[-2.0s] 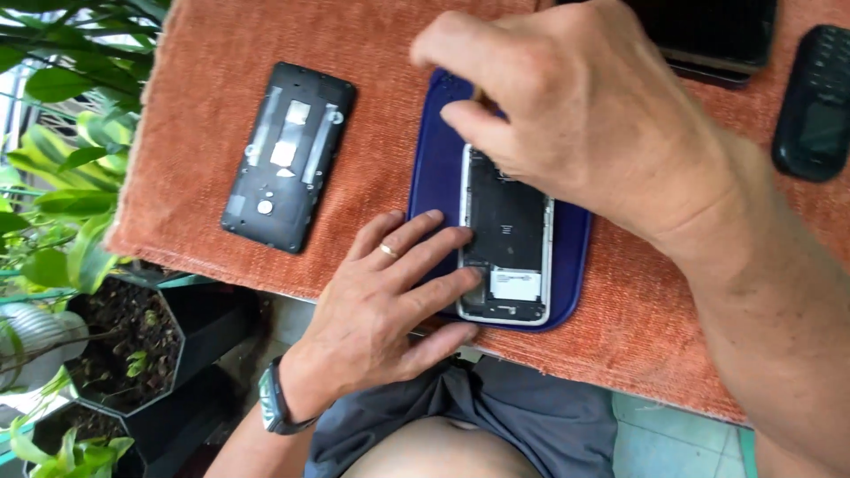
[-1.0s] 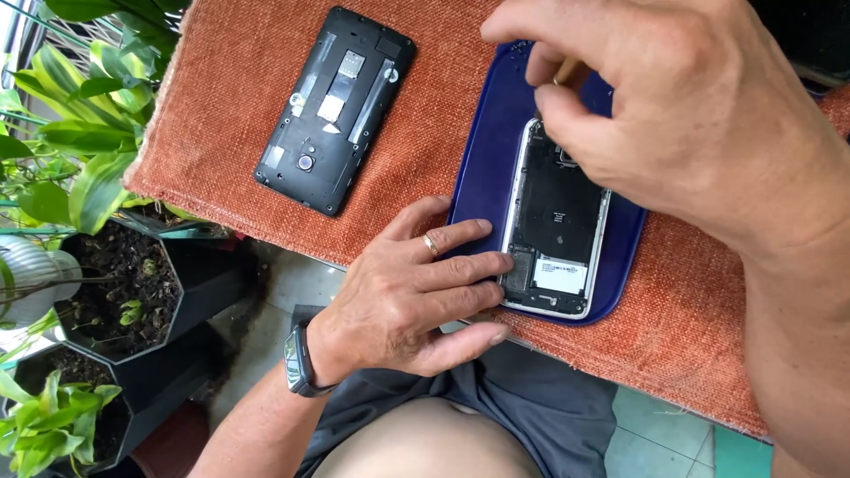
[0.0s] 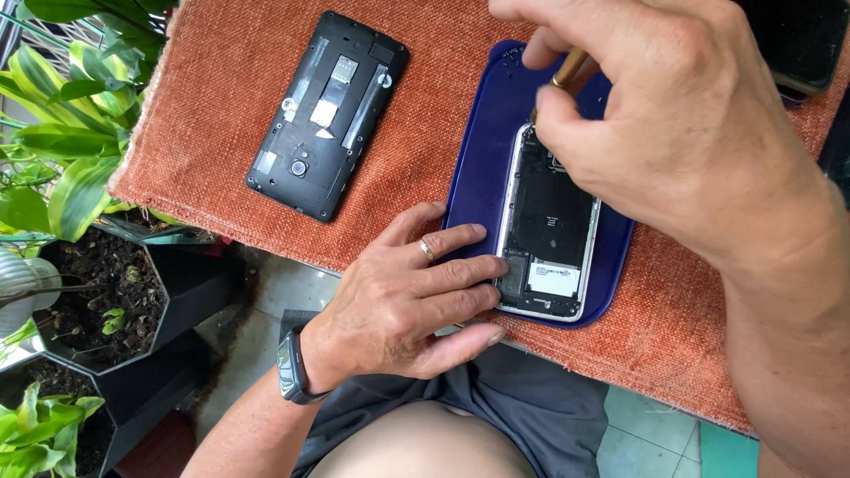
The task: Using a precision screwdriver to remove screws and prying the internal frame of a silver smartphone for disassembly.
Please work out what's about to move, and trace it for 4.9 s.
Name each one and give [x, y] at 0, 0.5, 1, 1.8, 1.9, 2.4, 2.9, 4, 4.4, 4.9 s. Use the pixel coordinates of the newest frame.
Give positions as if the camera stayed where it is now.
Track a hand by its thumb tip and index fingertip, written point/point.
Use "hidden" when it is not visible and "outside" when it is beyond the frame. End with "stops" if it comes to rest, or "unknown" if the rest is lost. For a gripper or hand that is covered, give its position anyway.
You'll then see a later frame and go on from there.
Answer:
gold precision screwdriver: [567, 70] [583, 59] [596, 59] [601, 177] [600, 177] [594, 176] [590, 179] [597, 181] [598, 183] [622, 187]
left hand: [503, 330]/[491, 304] [504, 329]/[492, 302] [507, 329]/[495, 303] [504, 326]/[490, 302] [501, 326]/[489, 300] [504, 325]/[492, 299] [505, 326]/[493, 299] [504, 292]/[499, 261] [492, 236]/[486, 214] [501, 245]/[486, 220]
right hand: [573, 73]/[501, 7] [573, 61]/[532, 20] [592, 67]/[583, 80] [581, 167]/[585, 111] [576, 169]/[579, 113] [574, 154]/[573, 113] [572, 159]/[567, 119] [571, 159]/[558, 127] [577, 172]/[579, 119] [615, 198]/[655, 156]

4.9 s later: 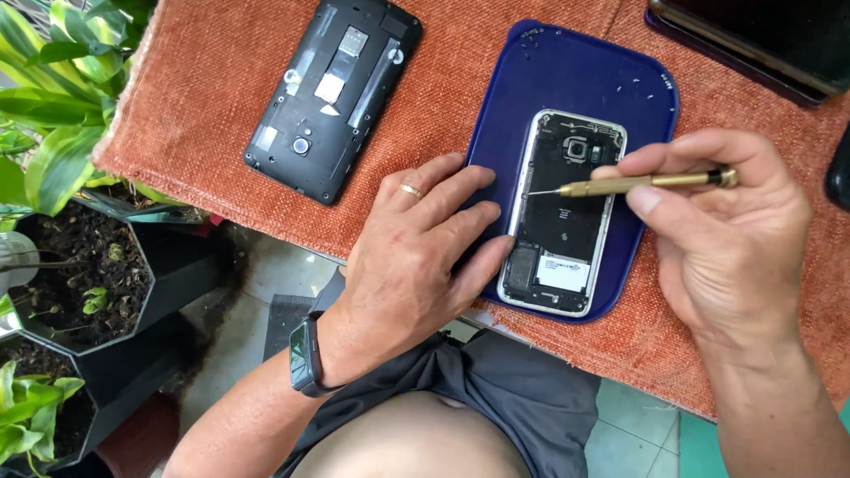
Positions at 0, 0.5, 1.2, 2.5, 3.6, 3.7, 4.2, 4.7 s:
gold precision screwdriver: [637, 183] [633, 184] [634, 184] [571, 171] hidden hidden hidden [582, 157]
left hand: [510, 238]/[496, 211] [513, 241]/[499, 215] [513, 241]/[504, 214] [511, 248]/[502, 213] [514, 245]/[503, 222] [513, 247]/[500, 223] [512, 249]/[494, 226] [518, 254]/[503, 232]
right hand: [629, 194]/[675, 151] [623, 195]/[669, 146] [624, 198]/[669, 145] [582, 168]/[521, 132] [564, 173]/[489, 167] [543, 161]/[500, 144] [536, 124]/[527, 122] [562, 151]/[526, 128]

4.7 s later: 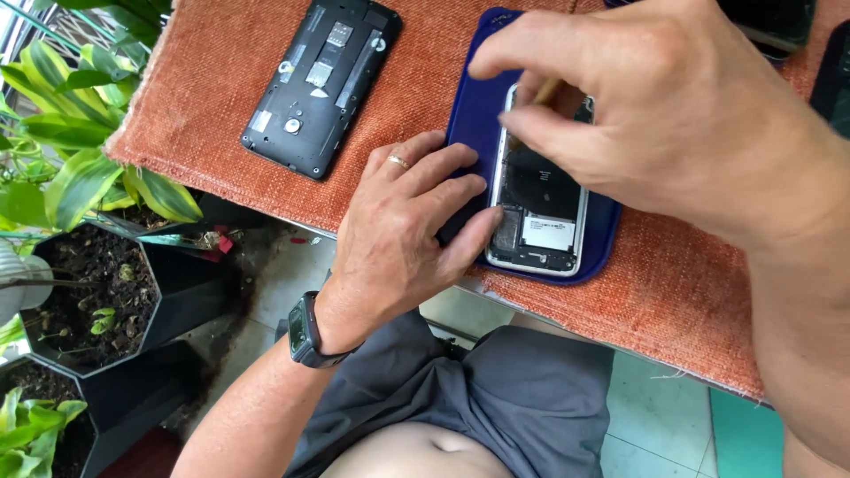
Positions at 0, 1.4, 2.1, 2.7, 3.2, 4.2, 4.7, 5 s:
gold precision screwdriver: [546, 92] hidden [530, 109] [526, 116] [525, 115] [524, 113] hidden hidden
right hand: [527, 91]/[491, 68] [530, 109]/[488, 65] [519, 110]/[475, 74] [518, 113]/[462, 85] [521, 106]/[473, 88] [527, 92]/[487, 81] [519, 83]/[513, 92] [535, 89]/[483, 73]

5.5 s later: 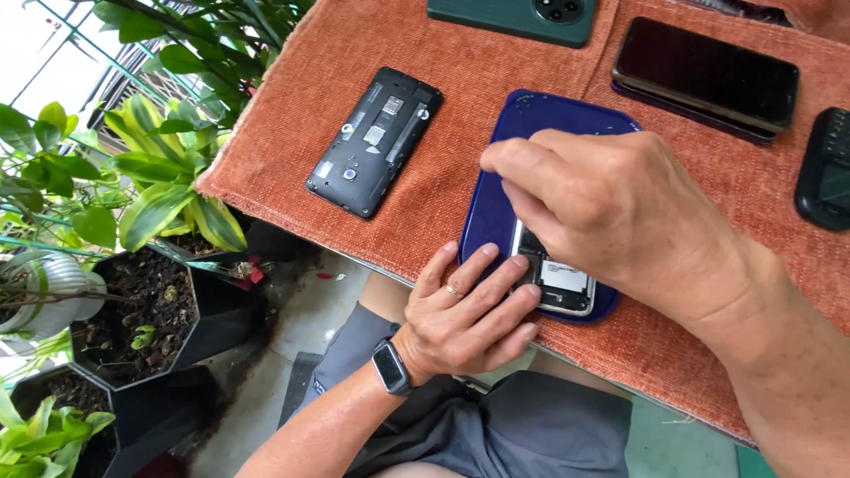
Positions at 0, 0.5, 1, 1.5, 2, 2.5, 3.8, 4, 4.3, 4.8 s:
gold precision screwdriver: hidden hidden hidden hidden hidden hidden hidden [542, 180] [545, 181] [560, 171]
left hand: [534, 329]/[536, 289] [534, 330]/[535, 291] [534, 328]/[536, 288] [533, 327]/[536, 287] [536, 330]/[540, 291] [534, 333]/[541, 295] [542, 349]/[542, 298] [543, 347]/[540, 296] [541, 335]/[540, 295] [542, 336]/[540, 294]
right hand: [525, 168]/[504, 173] [530, 158]/[492, 165] [522, 157]/[503, 155] [531, 170]/[499, 160] [537, 161]/[511, 162] [531, 184]/[496, 150] [542, 160]/[506, 150] [536, 169]/[501, 154] [546, 176]/[497, 163] [537, 169]/[523, 140]

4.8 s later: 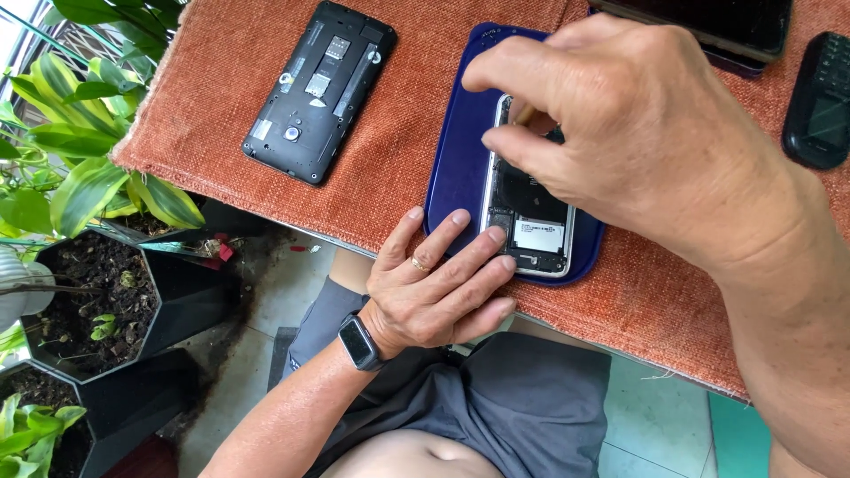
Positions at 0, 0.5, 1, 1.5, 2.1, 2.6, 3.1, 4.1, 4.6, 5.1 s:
left hand: [513, 302]/[510, 258] [435, 247]/[439, 218] [430, 239]/[436, 213] [435, 241]/[439, 211] [447, 260]/[443, 225] [458, 288]/[448, 226] [439, 245]/[441, 220] [440, 247]/[445, 221] stops
right hand: [500, 115]/[482, 79] [510, 118]/[458, 97] [507, 100]/[476, 90] [514, 113]/[480, 90] [523, 111]/[487, 96] [503, 111]/[477, 88] [507, 104]/[466, 96] [516, 100]/[464, 97] [497, 93]/[478, 86] [504, 83]/[483, 85]

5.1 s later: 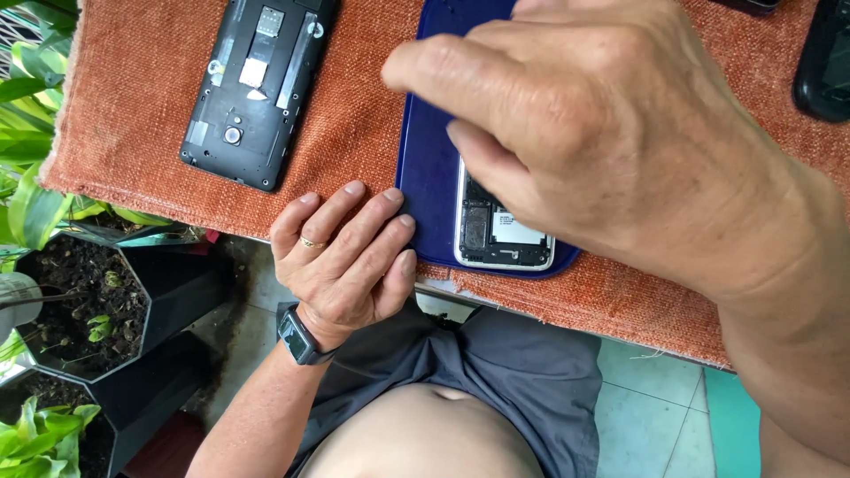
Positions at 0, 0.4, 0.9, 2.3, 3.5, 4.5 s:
gold precision screwdriver: hidden [486, 113] hidden [468, 121] [473, 131] [469, 82]
right hand: [456, 74]/[428, 83] [470, 95]/[410, 26] [482, 78]/[413, 62] [457, 97]/[393, 82] [483, 107]/[400, 84] [458, 89]/[394, 52]

